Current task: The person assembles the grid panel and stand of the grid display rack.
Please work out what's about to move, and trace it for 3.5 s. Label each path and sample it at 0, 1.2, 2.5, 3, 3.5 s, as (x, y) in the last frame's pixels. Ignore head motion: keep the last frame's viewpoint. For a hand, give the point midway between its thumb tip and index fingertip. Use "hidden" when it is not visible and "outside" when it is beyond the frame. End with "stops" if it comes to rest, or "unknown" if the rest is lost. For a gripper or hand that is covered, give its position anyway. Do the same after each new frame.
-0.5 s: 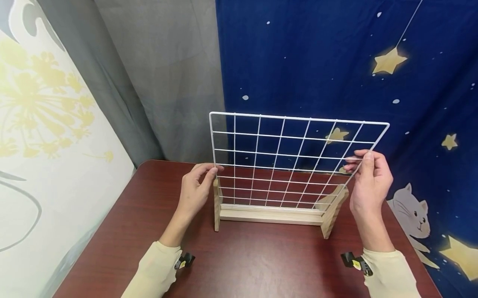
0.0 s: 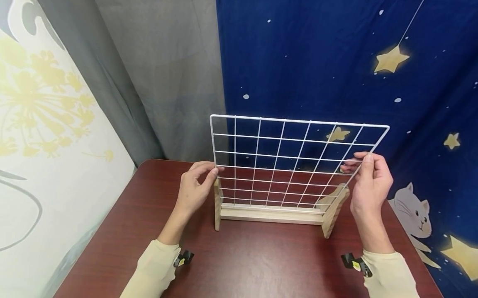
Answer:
white wire grid panel: (287, 166) (285, 169) (279, 161) (277, 158) (277, 154)
wooden rack stand: (272, 215) (272, 215) (267, 207) (267, 205) (266, 202)
right hand: (358, 155) (354, 163) (333, 176) (330, 173) (328, 170)

